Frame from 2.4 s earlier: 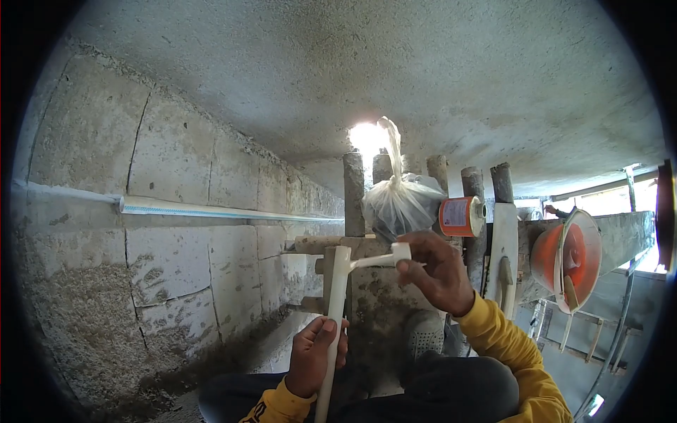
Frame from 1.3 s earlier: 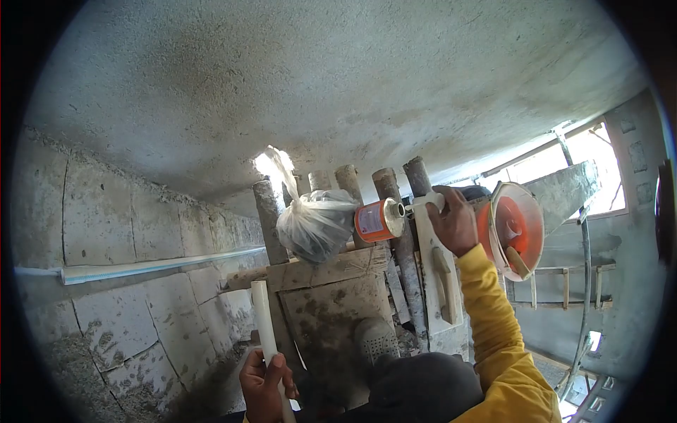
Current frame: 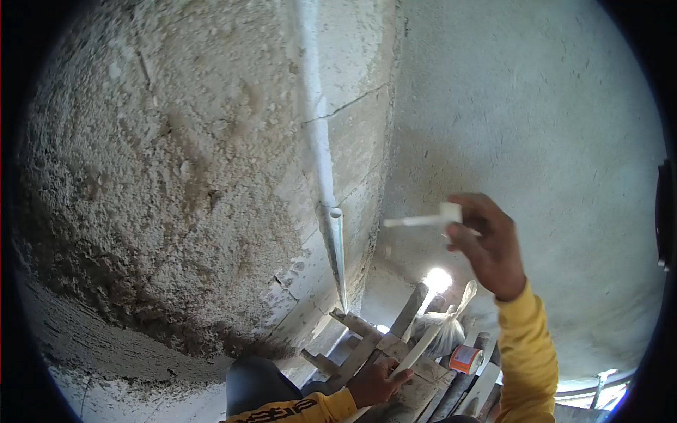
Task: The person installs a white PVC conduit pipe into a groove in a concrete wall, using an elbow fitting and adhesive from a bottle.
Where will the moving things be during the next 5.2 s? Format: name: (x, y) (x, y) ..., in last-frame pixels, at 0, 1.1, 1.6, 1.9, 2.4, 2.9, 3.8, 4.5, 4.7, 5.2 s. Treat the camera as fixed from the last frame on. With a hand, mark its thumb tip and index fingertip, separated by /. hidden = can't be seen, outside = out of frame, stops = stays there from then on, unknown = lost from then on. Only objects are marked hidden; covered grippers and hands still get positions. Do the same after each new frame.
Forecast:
white glue cap with applicator brush: (439, 217) (374, 211) (342, 196) (320, 194) (319, 195) (321, 187) (321, 194) (326, 197) (373, 183) (538, 335)
right hand: (452, 229)/(452, 202) (394, 196)/(385, 221) (351, 201)/(363, 188) (337, 208)/(334, 185) (338, 207)/(329, 187) (336, 206)/(324, 184) (340, 199)/(328, 180) (340, 204)/(336, 184) (382, 191)/(386, 174) (533, 342)/(541, 332)

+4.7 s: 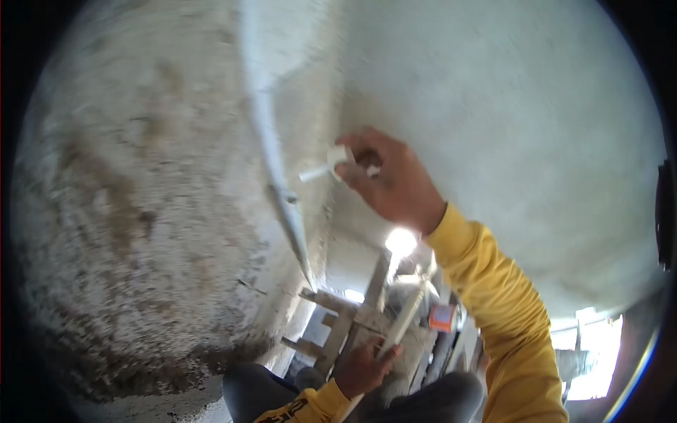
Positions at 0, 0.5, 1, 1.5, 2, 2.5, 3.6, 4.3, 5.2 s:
white PVC conduit pipe: (394, 337) (393, 339) (390, 335) (391, 333) (392, 335) (386, 338) outside hidden outside
white glue cap with applicator brush: (333, 163) (517, 291) (478, 314) (468, 312) (461, 315) (487, 294) hidden hidden hidden
left hand: (399, 352)/(392, 351) (401, 342)/(393, 353) (398, 339)/(390, 349) (398, 337)/(391, 345) (401, 337)/(394, 346) (374, 387)/(364, 393) outside unknown
right hand: (344, 169)/(345, 148) (512, 297)/(518, 286) (475, 319)/(479, 310) (463, 317)/(466, 310) (460, 315)/(467, 311) (422, 363)/(407, 349) (398, 274)/(399, 235) (320, 63)/(346, 58) (250, 96)/(279, 86)

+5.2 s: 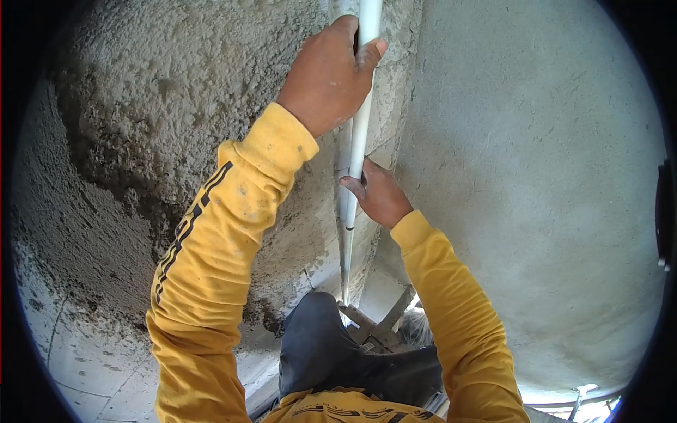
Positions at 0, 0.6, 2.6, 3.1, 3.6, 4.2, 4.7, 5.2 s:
white PVC conduit pipe: (363, 106) (361, 111) hidden hidden hidden (389, 166) (382, 178) (372, 188)

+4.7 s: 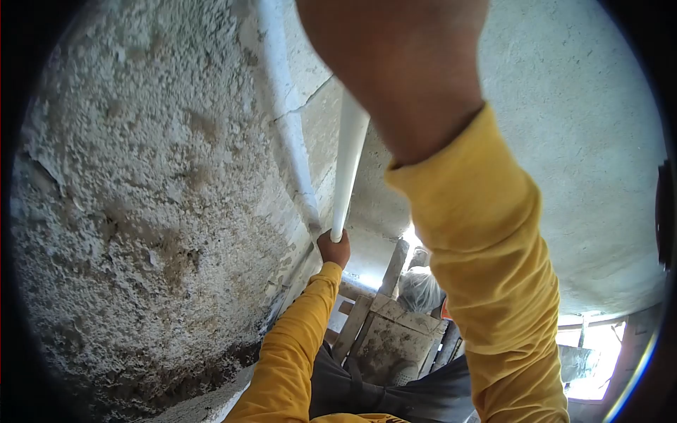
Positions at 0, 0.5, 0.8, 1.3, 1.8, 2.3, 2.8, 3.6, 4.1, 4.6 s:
white PVC conduit pipe: (354, 116) (340, 136) (350, 157) (331, 161) (345, 168) (252, 132) (220, 111) (197, 166) (232, 170) (262, 159)
left hand: (343, 229)/(344, 237) (342, 230)/(340, 238) (344, 228)/(343, 236) (339, 228)/(338, 237) (343, 229)/(341, 236) (338, 228)/(337, 235) (340, 232)/(338, 241) (335, 237)/(333, 242) (351, 238)/(341, 244) (351, 243)/(346, 235)
right hand: outside outside/(279, 29) outside/(304, 32) (258, 43)/(252, 52) (298, 26)/(311, 61) (518, 237)/(520, 223) (473, 310)/(475, 316) (457, 317)/(460, 313) (473, 311)/(476, 308) (479, 314)/(482, 311)

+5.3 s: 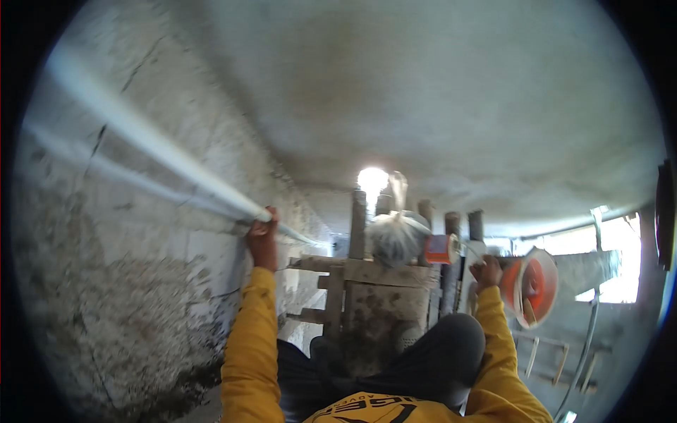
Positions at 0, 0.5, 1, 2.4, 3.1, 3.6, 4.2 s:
white PVC conduit pipe: (153, 143) (187, 106) (227, 74) (267, 56) (344, 18) (344, 25) (322, 11)
white glue cap with applicator brush: (478, 259) (484, 222) (298, 190) (306, 212) (235, 168) (231, 179) (276, 194)
right hand: (486, 255)/(484, 254) (496, 226)/(487, 223) (312, 189)/(311, 173) (293, 218)/(299, 199) (245, 156)/(224, 155) (235, 169)/(220, 174) (285, 199)/(277, 178)

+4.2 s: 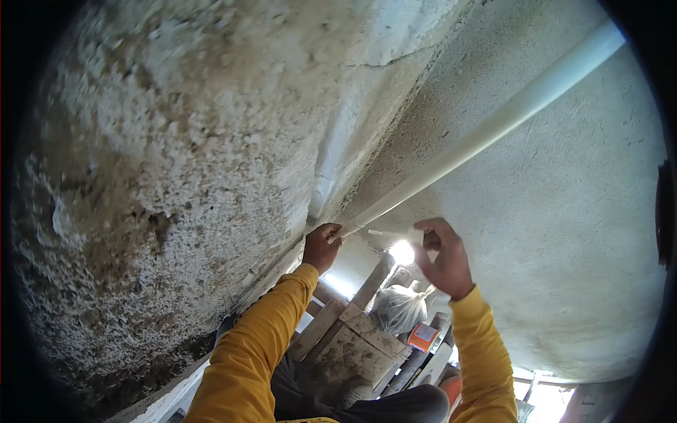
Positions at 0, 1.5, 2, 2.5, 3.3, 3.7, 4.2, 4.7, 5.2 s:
white PVC conduit pipe: (497, 127) (299, 31) (271, 33) (270, 32) (260, 47) (257, 47) outside hidden hidden
white glue cap with applicator brush: (407, 237) (410, 238) (399, 256) (400, 248) (495, 311) (488, 331) (483, 327) (476, 318) (480, 330)
left hand: (341, 240)/(341, 229) (340, 241)/(338, 233) (329, 237)/(329, 234) (331, 237)/(331, 234) (327, 232)/(324, 225) (332, 230)/(323, 230) (330, 230)/(323, 229) (326, 223)/(316, 223) (328, 220)/(320, 224)
right hand: (412, 246)/(418, 227) (407, 246)/(415, 233) (398, 262)/(403, 248) (400, 252)/(407, 242) (492, 326)/(507, 309) (488, 347)/(498, 334) (481, 342)/(492, 329) (471, 333)/(487, 322) (475, 344)/(490, 333)

